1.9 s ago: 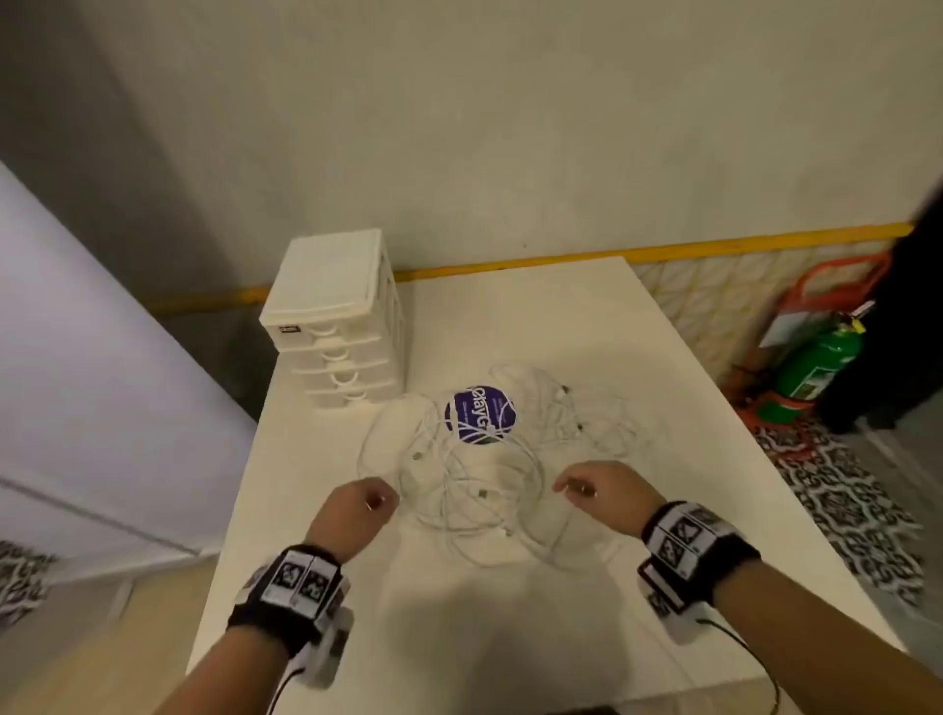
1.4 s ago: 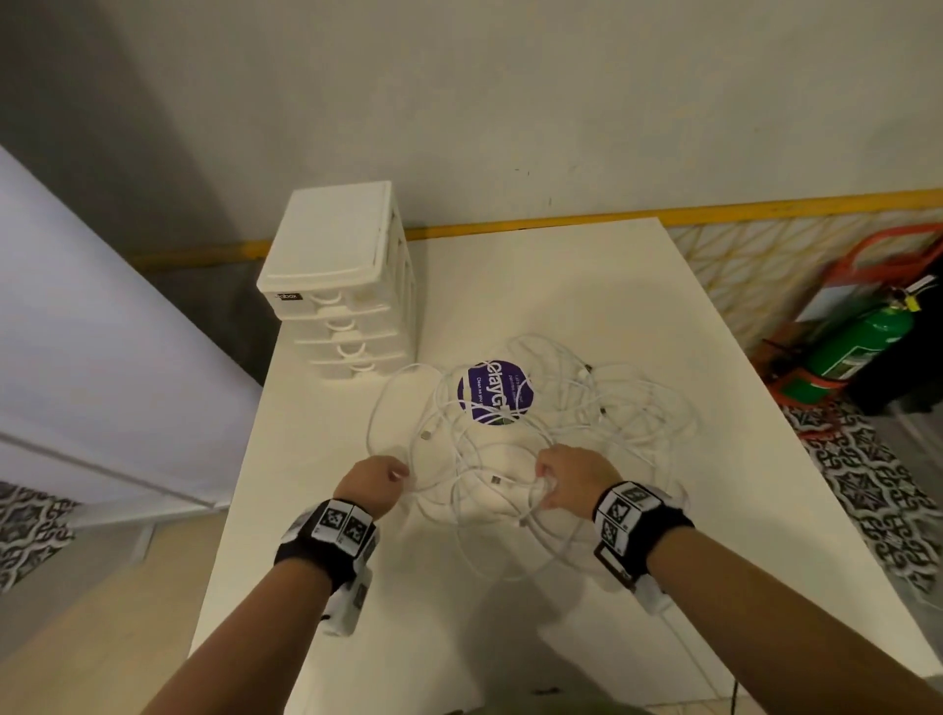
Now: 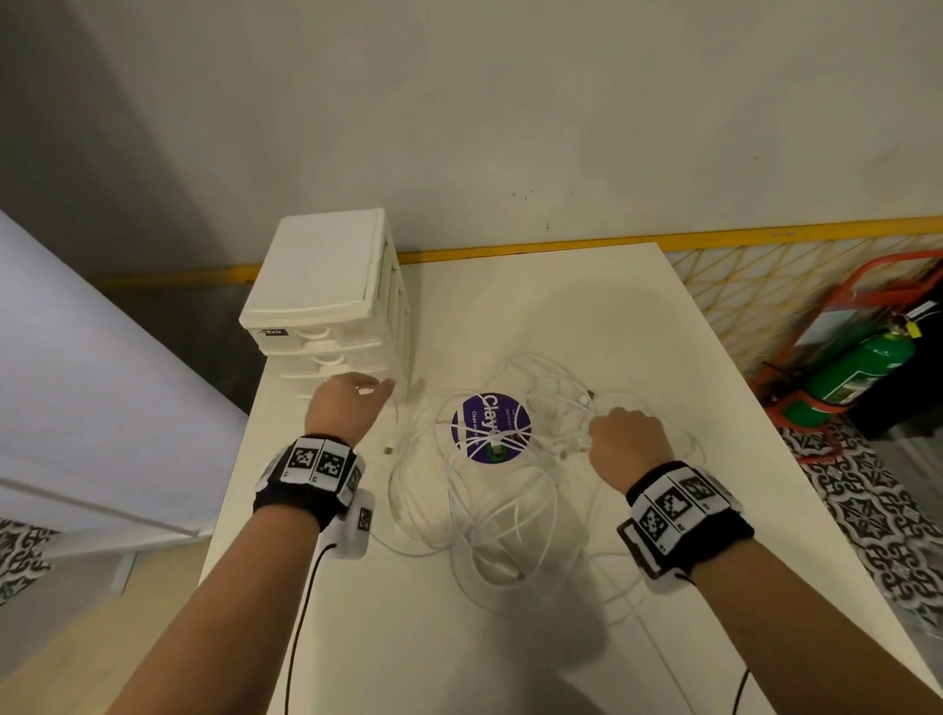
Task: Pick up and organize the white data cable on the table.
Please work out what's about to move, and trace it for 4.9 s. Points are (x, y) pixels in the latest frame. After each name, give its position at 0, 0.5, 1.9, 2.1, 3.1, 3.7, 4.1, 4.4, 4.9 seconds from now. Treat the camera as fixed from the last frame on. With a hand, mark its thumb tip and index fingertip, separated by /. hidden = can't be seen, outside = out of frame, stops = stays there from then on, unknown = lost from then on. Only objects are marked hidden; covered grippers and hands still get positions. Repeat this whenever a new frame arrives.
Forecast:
white data cable bundle: (498, 479) (511, 474) (535, 461) (528, 463) (547, 472) (547, 490) (544, 497) (545, 494) (554, 487)
left hand: (387, 377)/(377, 387) (385, 353)/(409, 327) (438, 354)/(433, 360) (419, 349)/(408, 365) (548, 409)/(548, 417) (545, 370)/(551, 356) (532, 373)/(533, 374) (546, 386)/(534, 391) (555, 349)/(551, 359)
right hand: (604, 436)/(598, 432) (634, 408)/(616, 396) (502, 540)/(497, 526) (522, 540)/(505, 527) (585, 396)/(580, 407) (612, 390)/(618, 404) (598, 407)/(599, 412) (608, 391)/(613, 401) (625, 372)/(641, 390)

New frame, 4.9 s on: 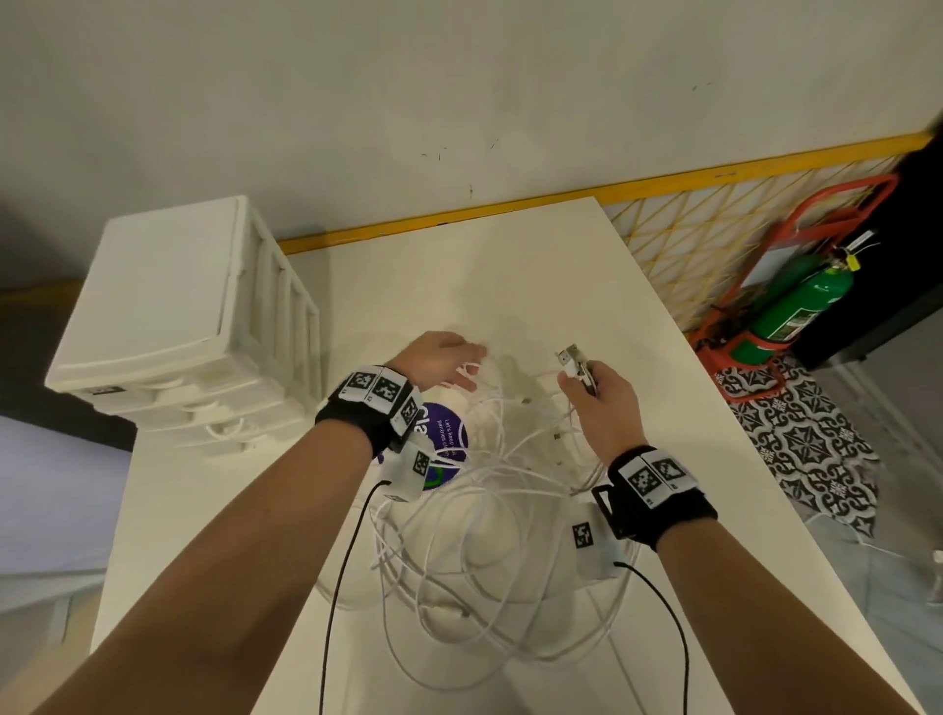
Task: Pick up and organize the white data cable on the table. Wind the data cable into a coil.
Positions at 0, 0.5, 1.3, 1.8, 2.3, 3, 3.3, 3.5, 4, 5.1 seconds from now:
white data cable bundle: (494, 519) (485, 526) (470, 556) (478, 556) (478, 566) (484, 569) (480, 573) (474, 566) (475, 557) (452, 554)
left hand: (482, 353)/(478, 366) (446, 338)/(449, 319) (448, 408)/(428, 334) (456, 412)/(472, 372) (475, 414)/(481, 376) (466, 422)/(474, 398) (467, 416)/(444, 453) (404, 380)/(394, 434) (414, 430)/(442, 444) (288, 327)/(295, 317)
right hand: (563, 375)/(582, 398) (537, 356)/(537, 384) (452, 425)/(457, 463) (462, 435)/(454, 453) (454, 432)/(473, 473) (462, 444)/(464, 460) (464, 459)/(478, 441) (487, 442)/(500, 443) (511, 392)/(505, 363) (431, 502)/(408, 465)

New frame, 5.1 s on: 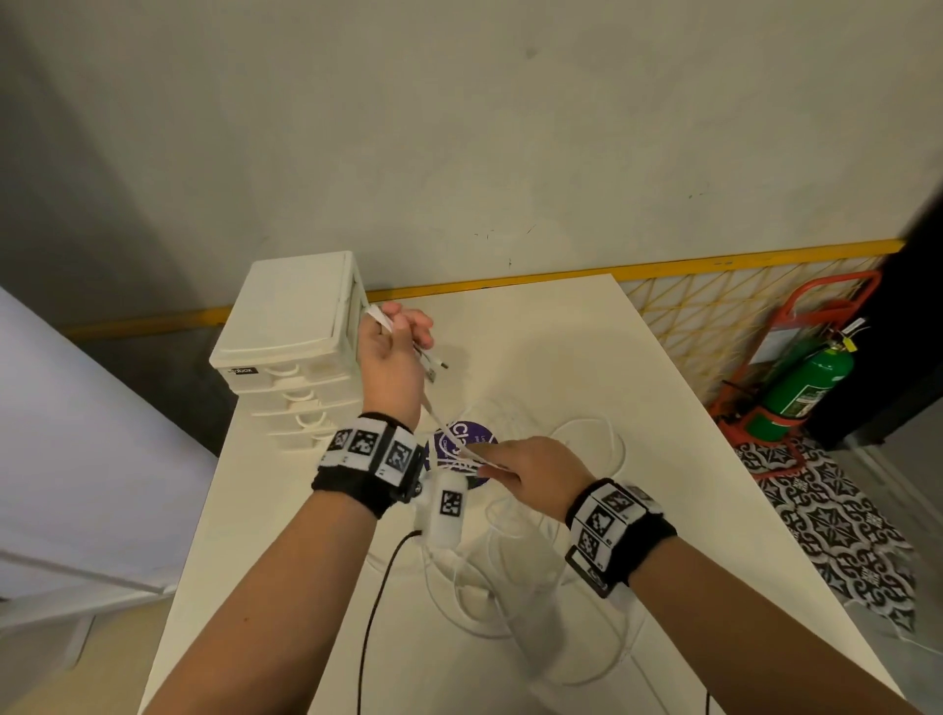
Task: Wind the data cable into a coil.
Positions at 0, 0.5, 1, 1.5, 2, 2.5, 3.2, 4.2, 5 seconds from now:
white data cable bundle: (494, 501) (522, 510) (495, 460) (515, 480) (487, 459) (480, 471) (497, 464) (488, 463) (496, 456)
left hand: (396, 321)/(404, 313) (516, 383)/(505, 436) (393, 273)/(421, 312) (453, 318)/(465, 361) (399, 286)/(441, 299) (434, 309)/(449, 313) (460, 342)/(444, 370) (441, 321)/(430, 356) (495, 387)/(475, 434)
right hand: (478, 465)/(461, 440) (528, 387)/(533, 385) (537, 452)/(533, 439) (515, 402)/(576, 326) (485, 422)/(490, 442) (485, 449)/(469, 434) (528, 406)/(528, 397) (520, 405)/(559, 340) (540, 326)/(524, 323)

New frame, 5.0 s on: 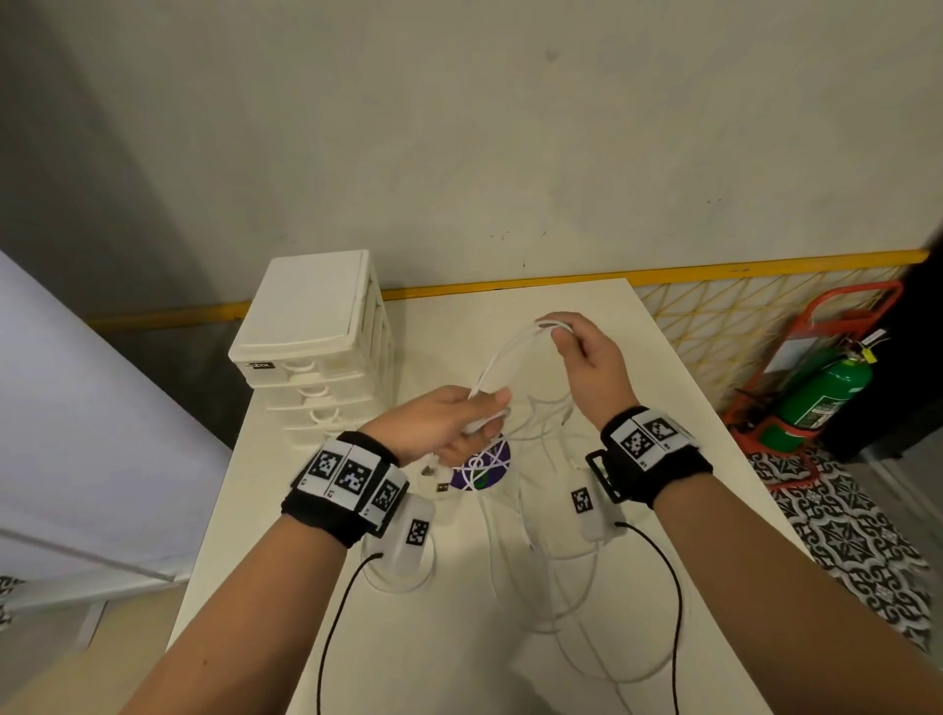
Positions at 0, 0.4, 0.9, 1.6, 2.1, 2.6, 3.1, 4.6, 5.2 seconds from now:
white data cable bundle: (508, 457) (490, 422) (474, 393) (446, 389) (492, 445) (493, 447) (489, 411) (494, 437) (477, 371)
left hand: (510, 388)/(489, 434) (459, 305)/(482, 333) (410, 284)/(441, 296) (424, 289)/(436, 307) (494, 366)/(491, 413) (512, 388)/(494, 424) (480, 346)/(466, 396) (532, 383)/(503, 422) (447, 289)/(462, 333)
right hand: (556, 329)/(540, 325) (517, 409)/(514, 423) (489, 427)/(514, 456) (486, 440)/(503, 462) (508, 379)/(507, 395) (518, 375)/(515, 387) (516, 382)/(520, 416) (509, 383)/(492, 377) (513, 396)/(508, 411)

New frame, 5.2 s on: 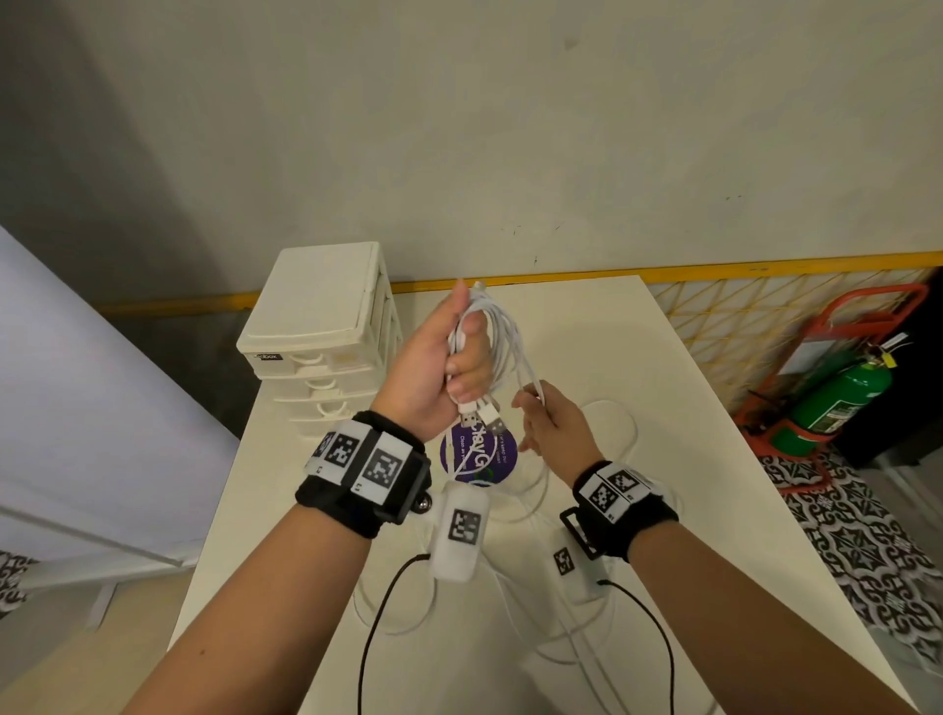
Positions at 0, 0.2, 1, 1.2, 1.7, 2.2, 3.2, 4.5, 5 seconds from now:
white data cable bundle: (486, 369) (460, 335) (446, 366) (482, 418) (481, 428) (500, 397) (460, 377) (466, 366) (470, 426)
left hand: (458, 284)/(472, 330) (395, 260)/(432, 302) (480, 343)/(464, 385) (500, 357)/(488, 414) (511, 385)/(478, 427) (497, 334)/(497, 383) (494, 368)/(469, 411) (487, 372)/(465, 395) (495, 445)/(466, 448)
right hand: (522, 394)/(517, 410) (530, 394)/(520, 386) (464, 410)/(468, 407) (482, 401)/(494, 388) (509, 397)/(506, 373) (533, 370)/(524, 366) (491, 409)/(487, 420) (523, 376)/(524, 335) (560, 362)/(548, 365)

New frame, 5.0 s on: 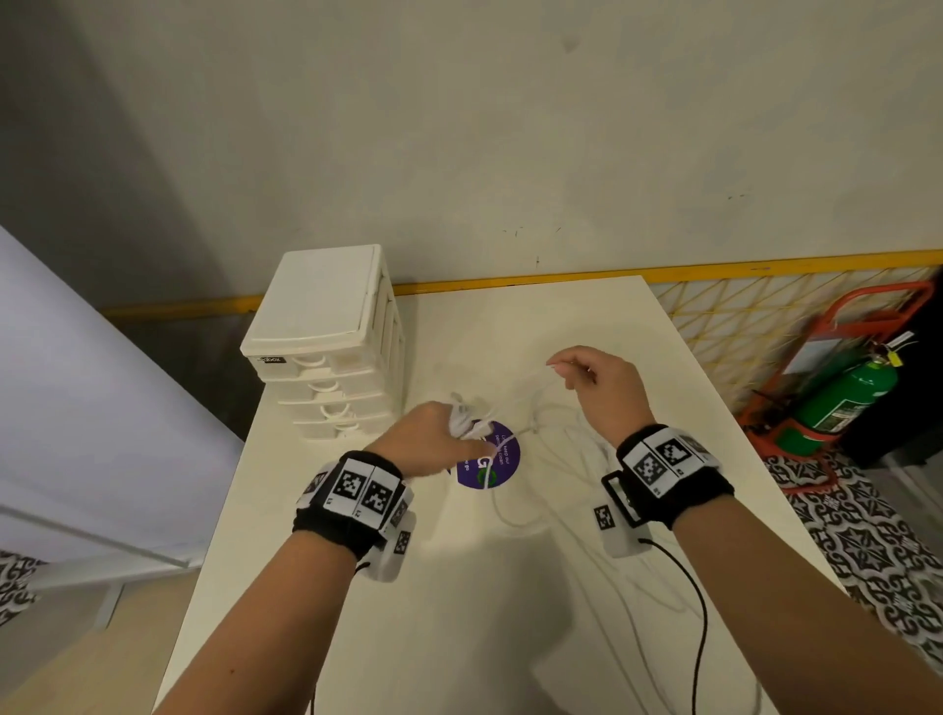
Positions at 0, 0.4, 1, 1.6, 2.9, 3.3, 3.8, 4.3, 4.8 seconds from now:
white data cable bundle: (471, 427) (488, 385) (446, 367) (444, 367) (447, 399) (436, 384) (423, 374) (473, 431) (452, 372)
left hand: (497, 446)/(468, 449) (504, 369)/(488, 403) (440, 316)/(431, 368) (470, 338)/(491, 355) (472, 395)/(457, 414) (470, 382)/(436, 395) (457, 370)/(428, 385) (508, 448)/(477, 460) (443, 321)/(457, 359)
right hand: (561, 364)/(549, 367) (527, 377)/(513, 385) (508, 455)/(485, 454) (475, 475)/(450, 471) (553, 379)/(547, 326) (517, 410)/(508, 412) (535, 443)/(561, 364) (504, 418)/(502, 410) (513, 405)/(495, 387)

